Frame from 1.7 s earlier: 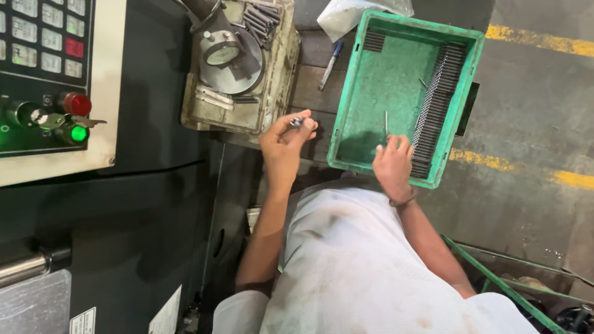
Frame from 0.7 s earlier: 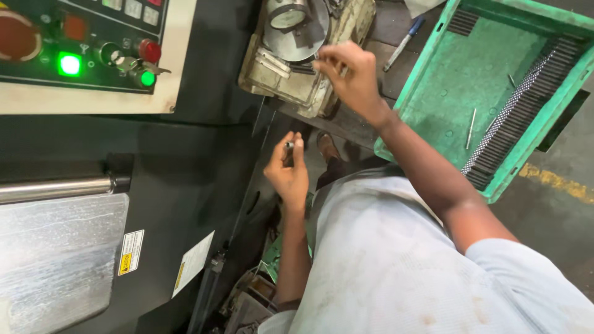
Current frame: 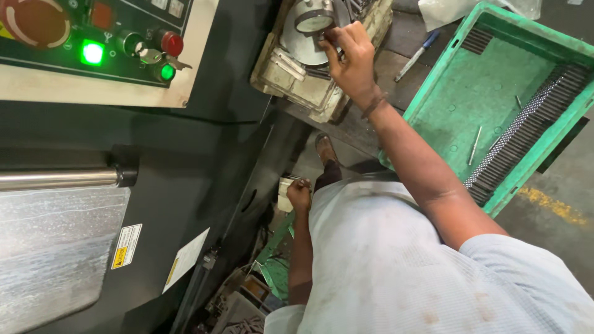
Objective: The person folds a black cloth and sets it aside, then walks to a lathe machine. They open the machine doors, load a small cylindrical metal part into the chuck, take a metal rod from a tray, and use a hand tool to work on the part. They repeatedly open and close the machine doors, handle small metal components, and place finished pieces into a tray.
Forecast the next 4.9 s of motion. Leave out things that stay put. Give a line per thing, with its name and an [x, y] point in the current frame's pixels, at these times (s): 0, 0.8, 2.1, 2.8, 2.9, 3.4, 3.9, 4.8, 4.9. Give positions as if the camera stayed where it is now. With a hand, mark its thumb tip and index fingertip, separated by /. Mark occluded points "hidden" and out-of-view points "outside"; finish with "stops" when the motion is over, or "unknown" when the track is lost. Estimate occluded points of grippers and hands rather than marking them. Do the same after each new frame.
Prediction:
small dark metal pin: [322, 35] [338, 45] [479, 46] hidden hidden hidden hidden hidden hidden
short shiny steel sleeve: [303, 184] [299, 188] [306, 194] hidden hidden hidden outside outside outside
left hand: [309, 170]/[308, 176] [308, 180]/[307, 182] [312, 183]/[314, 184] [349, 164]/[336, 156] [356, 172]/[347, 162] [450, 261]/[447, 250] outside outside outside
right hand: [323, 42]/[329, 37] [343, 55]/[350, 45] [471, 43]/[475, 41] [444, 233]/[443, 243] [455, 257]/[453, 266] outside outside outside outside

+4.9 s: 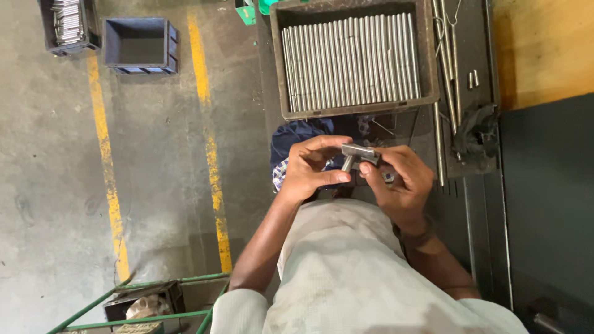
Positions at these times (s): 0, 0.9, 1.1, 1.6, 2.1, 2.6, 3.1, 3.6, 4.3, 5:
short shiny steel sleeve: [348, 162] [340, 140] [329, 142] [347, 150] [329, 136] [363, 130] [399, 38] [388, 42] stops
steel snap gauge: [362, 155] [346, 153] [368, 149] [359, 147] [387, 143] hidden hidden hidden hidden hidden
left hand: [346, 179]/[346, 142] [340, 161]/[336, 132] [334, 158]/[329, 131] [345, 161]/[343, 136] [333, 148]/[326, 124] [367, 144]/[361, 113] [343, 142]/[337, 131] [289, 169]/[288, 169] [292, 163]/[289, 162] [296, 162]/[293, 161]
right hand: [365, 164]/[372, 153] [352, 162]/[356, 152] [368, 155]/[371, 146] [365, 151]/[369, 142] [388, 144]/[389, 141] [374, 126]/[372, 120] [389, 24]/[395, 15] [378, 29]/[386, 23] [379, 37]/[379, 23] [380, 40]/[382, 23]

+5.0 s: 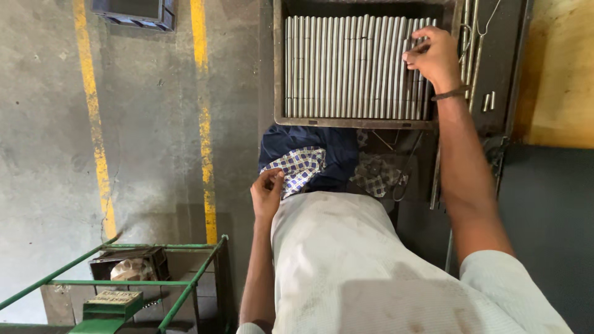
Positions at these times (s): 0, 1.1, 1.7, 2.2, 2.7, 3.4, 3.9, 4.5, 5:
left hand: [284, 169]/[282, 166] [335, 209]/[336, 206] [389, 287]/[395, 282] outside/[475, 328] outside outside outside/[506, 332] stops
right hand: [397, 47]/[402, 25] [403, 278]/[409, 277] outside outside outside stops

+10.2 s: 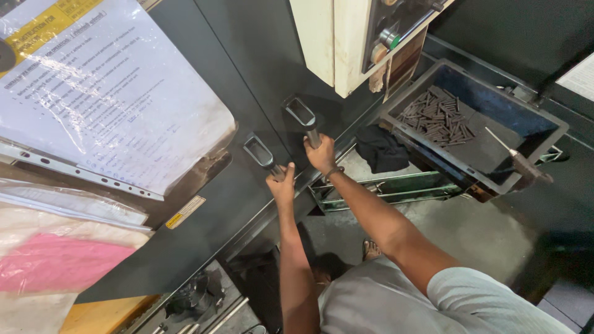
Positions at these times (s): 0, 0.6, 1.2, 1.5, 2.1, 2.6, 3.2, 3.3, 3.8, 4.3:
grey sliding lathe door with paper sheets: [147, 139] [147, 139] [147, 139] [147, 139] [148, 165] [76, 220] [16, 299] [9, 308] [11, 306] [73, 301]
plain grey sliding lathe door with handle: [280, 72] [280, 72] [280, 72] [280, 72] [306, 102] [278, 104] stops
left hand: [292, 162]/[288, 172] [291, 162]/[287, 173] [292, 162]/[289, 172] [294, 163]/[289, 173] [289, 170]/[283, 183] [241, 232]/[238, 237] [169, 272]/[182, 277] [161, 277]/[166, 281] [162, 277]/[166, 284] [179, 276]/[181, 281]
right hand: [304, 137]/[311, 143] [303, 136]/[310, 143] [302, 134]/[309, 140] [303, 134]/[310, 139] [308, 129]/[313, 135] [315, 200]/[323, 202] [170, 97]/[177, 98] [167, 109]/[172, 106] [178, 104]/[181, 104] [358, 139]/[355, 127]

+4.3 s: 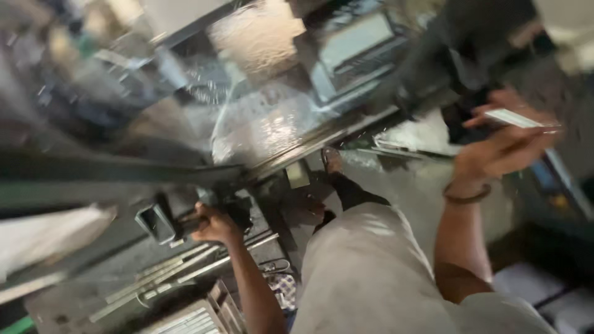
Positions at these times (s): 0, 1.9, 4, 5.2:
hollow shiny steel sleeve: [510, 118] outside outside outside
left hand: [198, 196]/[199, 200] outside outside outside
right hand: [520, 131]/[518, 109] outside outside outside

